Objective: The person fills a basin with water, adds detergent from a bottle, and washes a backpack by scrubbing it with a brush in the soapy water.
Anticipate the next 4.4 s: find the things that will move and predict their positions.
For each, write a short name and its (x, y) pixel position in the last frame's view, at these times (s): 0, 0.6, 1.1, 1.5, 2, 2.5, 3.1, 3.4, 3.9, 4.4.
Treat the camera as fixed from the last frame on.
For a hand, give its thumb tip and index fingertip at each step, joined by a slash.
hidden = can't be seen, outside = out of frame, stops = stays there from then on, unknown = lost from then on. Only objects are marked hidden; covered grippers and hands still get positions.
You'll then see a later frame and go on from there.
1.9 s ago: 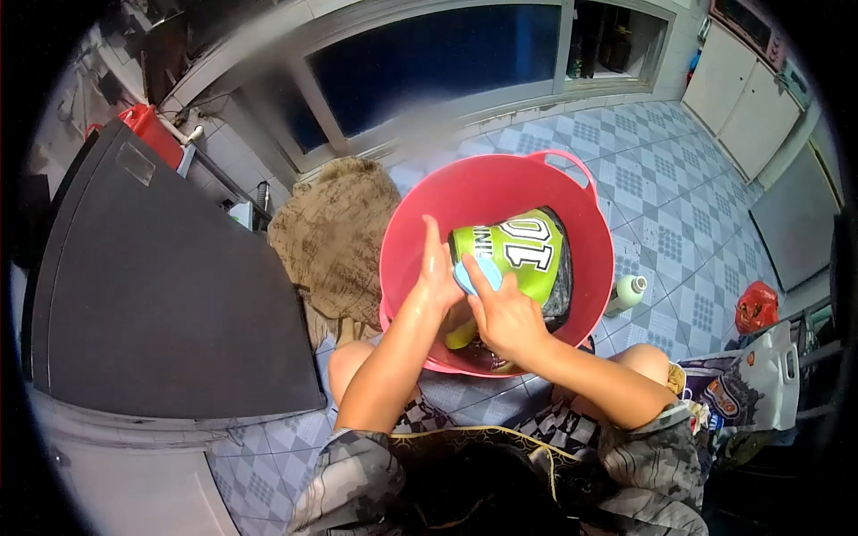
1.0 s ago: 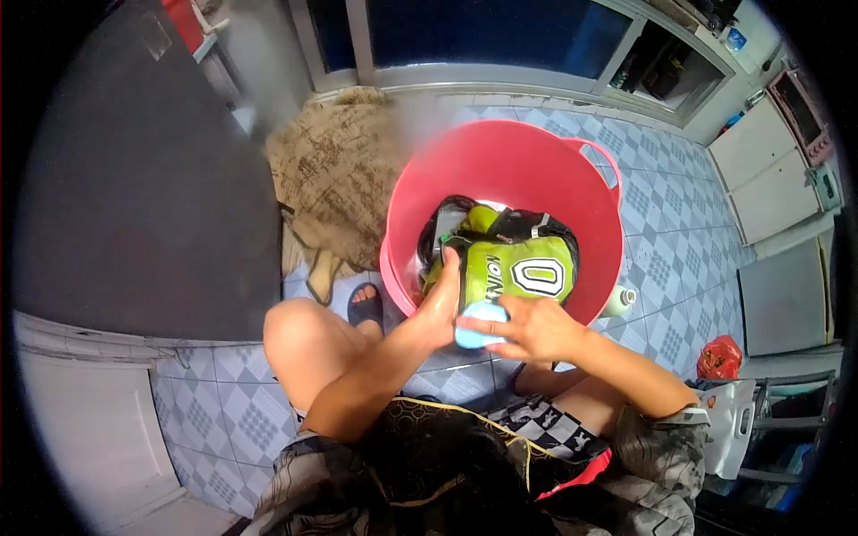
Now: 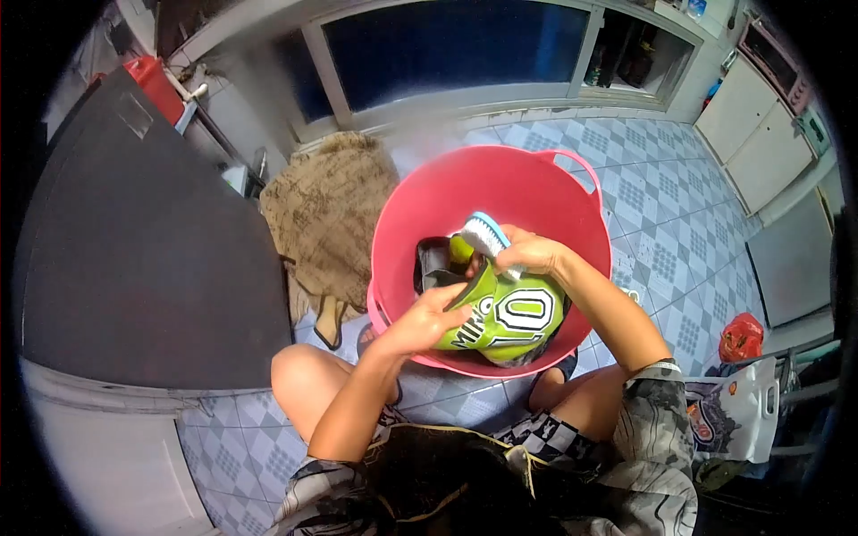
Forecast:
green and black backpack: (499, 303) (511, 304) (495, 290) (484, 308) (480, 309) (485, 306) (508, 310) (508, 295) (489, 235) (494, 239)
light blue scrub brush: (492, 243) (550, 234) (469, 311) (482, 277) (477, 286) (507, 258) (503, 246) (468, 219) (502, 193) (456, 201)
left hand: (475, 309)/(485, 288) (474, 315)/(477, 296) (477, 341)/(481, 314) (478, 358)/(489, 326) (482, 365)/(493, 328) (483, 359)/(494, 323) (452, 283)/(507, 305) (446, 212)/(510, 229) (426, 165)/(491, 172) (409, 195)/(471, 189)
right hand: (499, 266)/(467, 240) (550, 253)/(547, 236) (476, 326)/(466, 264) (472, 307)/(466, 264) (467, 309)/(463, 270) (500, 271)/(509, 237) (511, 261)/(490, 241) (486, 247)/(468, 208) (488, 218)/(512, 165) (449, 230)/(451, 184)

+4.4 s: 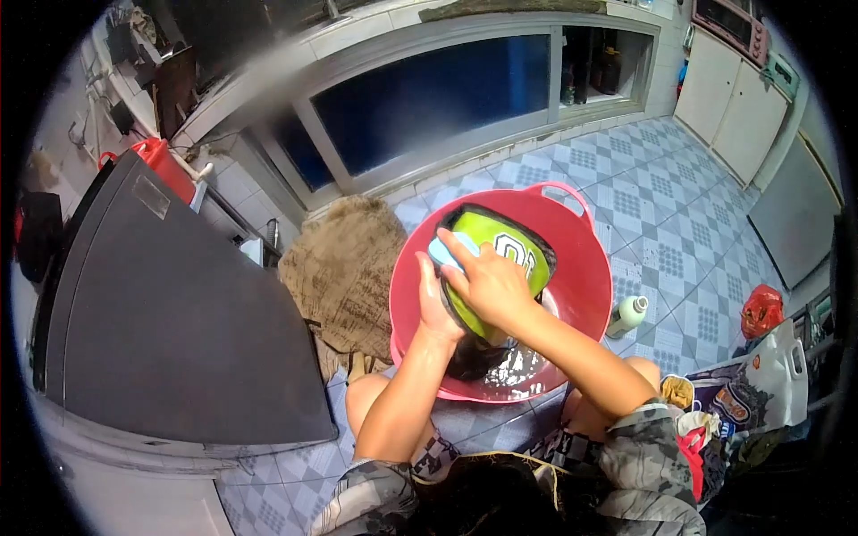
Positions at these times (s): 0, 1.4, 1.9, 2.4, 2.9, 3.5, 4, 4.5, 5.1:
green and black backpack: (493, 279) (500, 303) (507, 293) (507, 290) (499, 288) (464, 280) (442, 278) (431, 267) (431, 273)
light blue scrub brush: (453, 252) (487, 263) (483, 276) (480, 265) (474, 299) (517, 257) (422, 293) (396, 293) (453, 305)
left hand: (413, 253)/(466, 238) (422, 261)/(496, 264) (425, 260)/(495, 261) (428, 255)/(496, 253) (423, 258)/(493, 254) (393, 251)/(443, 237) (371, 244)/(391, 244) (372, 245)/(395, 244) (376, 253)/(399, 251)
right hand: (451, 278)/(447, 238) (485, 290)/(474, 255) (481, 305)/(473, 264) (474, 288)/(473, 249) (472, 315)/(468, 274) (514, 273)/(520, 240) (429, 311)/(424, 274) (403, 306)/(392, 271) (458, 321)/(452, 290)

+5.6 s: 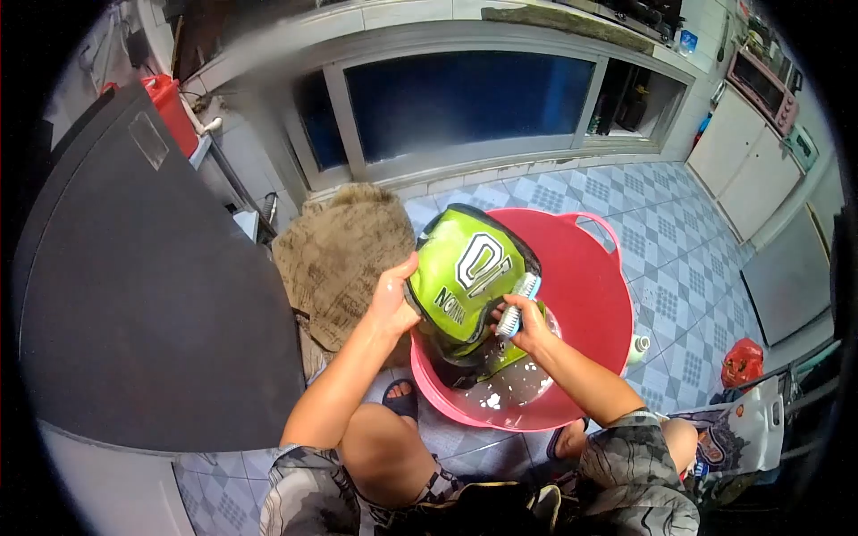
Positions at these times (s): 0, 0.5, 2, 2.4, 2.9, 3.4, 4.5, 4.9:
green and black backpack: (472, 287) (483, 279) (476, 257) (495, 227) (460, 220) (469, 240) (467, 229) (471, 235)
light blue scrub brush: (517, 306) (573, 237) (535, 247) (571, 223) (515, 195) (528, 176) (513, 203) (488, 219)
left hand: (414, 252)/(443, 251) (438, 324)/(404, 327) (501, 173)/(468, 177) (519, 126)/(486, 130) (440, 128)/(425, 142) (449, 217)/(447, 189) (410, 256)/(432, 224) (408, 262)/(425, 229)
right hand: (505, 296)/(504, 298) (554, 245)/(547, 235) (522, 259)/(559, 213) (556, 209)/(550, 219) (512, 208)/(527, 185) (528, 191)/(536, 172) (503, 222)/(505, 192) (482, 246)/(483, 213)

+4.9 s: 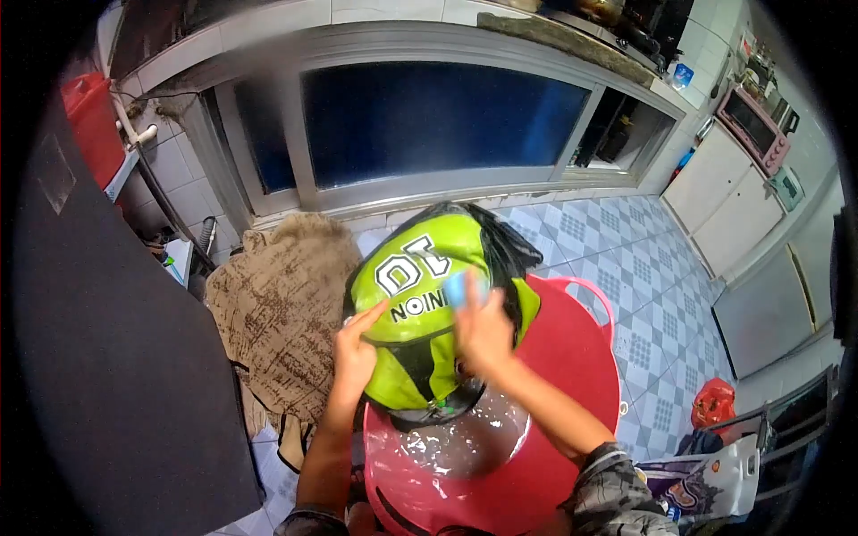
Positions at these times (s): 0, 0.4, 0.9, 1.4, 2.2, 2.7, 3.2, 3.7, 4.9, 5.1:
green and black backpack: (440, 311) (436, 310) (429, 308) (422, 307) (430, 311) (428, 309) (427, 314) (427, 316) (435, 322) (436, 318)
light blue scrub brush: (463, 289) (456, 413) (431, 380) (397, 332) (439, 324) (458, 311) (409, 293) (488, 219) (491, 323) (528, 369)
left hand: (359, 341)/(382, 301) (355, 344)/(382, 306) (355, 343)/(383, 306) (355, 340)/(387, 299) (361, 344)/(384, 304) (366, 345)/(389, 305) (355, 349)/(379, 311) (357, 352)/(386, 311) (355, 362)/(377, 321) (349, 362)/(376, 318)
right hand: (453, 322)/(457, 282) (467, 418)/(457, 385) (453, 468)/(440, 451) (409, 371)/(397, 325) (431, 348)/(434, 310) (449, 334)/(460, 297) (438, 294)/(437, 261) (478, 241)/(484, 212) (492, 343)/(502, 301) (526, 385)/(539, 341)

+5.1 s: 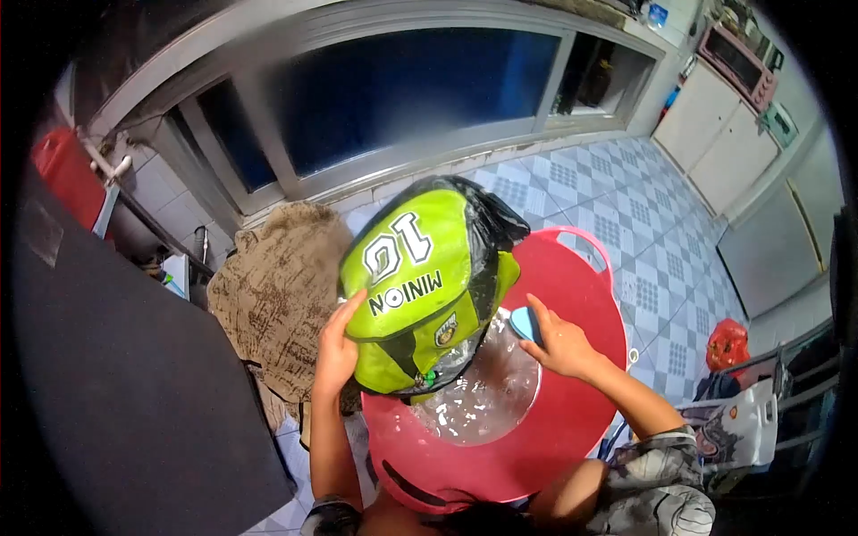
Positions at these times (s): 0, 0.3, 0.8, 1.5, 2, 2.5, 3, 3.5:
green and black backpack: (424, 285) (431, 282) (441, 284) (422, 280) (402, 290) (387, 299) stops
light blue scrub brush: (526, 326) (529, 375) hidden hidden hidden hidden hidden hidden
pale green detergent bottle: (631, 358) (631, 358) (631, 358) (649, 343) (551, 248) (485, 239) (480, 228) (491, 255)
right hand: (526, 343)/(533, 296) (543, 385)/(533, 352) (626, 338)/(639, 320) (645, 325)/(651, 329) (486, 273)/(487, 251) (419, 278)/(426, 278) (414, 282)/(422, 281) (450, 265)/(450, 248)

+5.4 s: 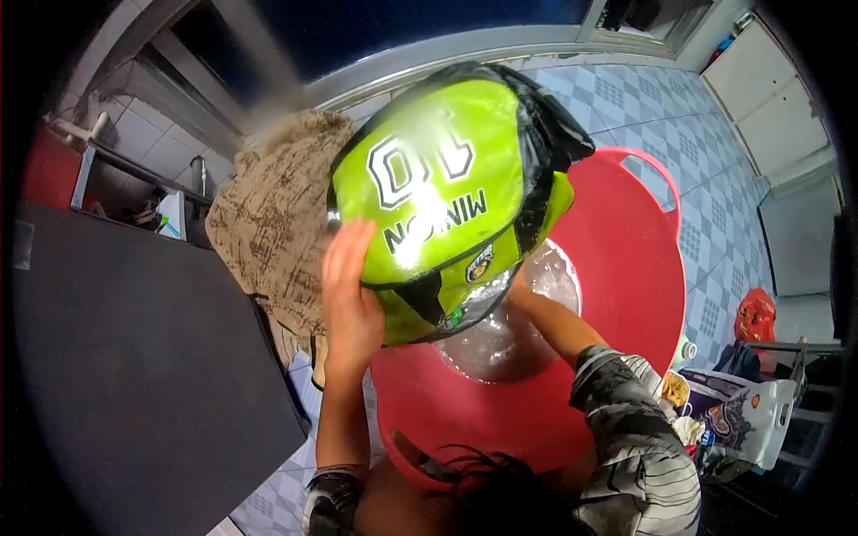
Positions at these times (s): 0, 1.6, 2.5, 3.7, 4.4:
green and black backpack: (449, 205) (446, 205) (437, 223) (455, 207) (447, 210)
light blue scrub brush: hidden hidden hidden (522, 299) (437, 197)
left hand: (349, 288)/(369, 226) (353, 288)/(373, 227) (359, 282)/(366, 233) (341, 222)/(328, 192) (360, 237)/(363, 235)
right hand: (480, 271)/(478, 252) (535, 345)/(536, 343) (556, 335)/(553, 309) (543, 290)/(530, 286) (457, 245)/(463, 181)

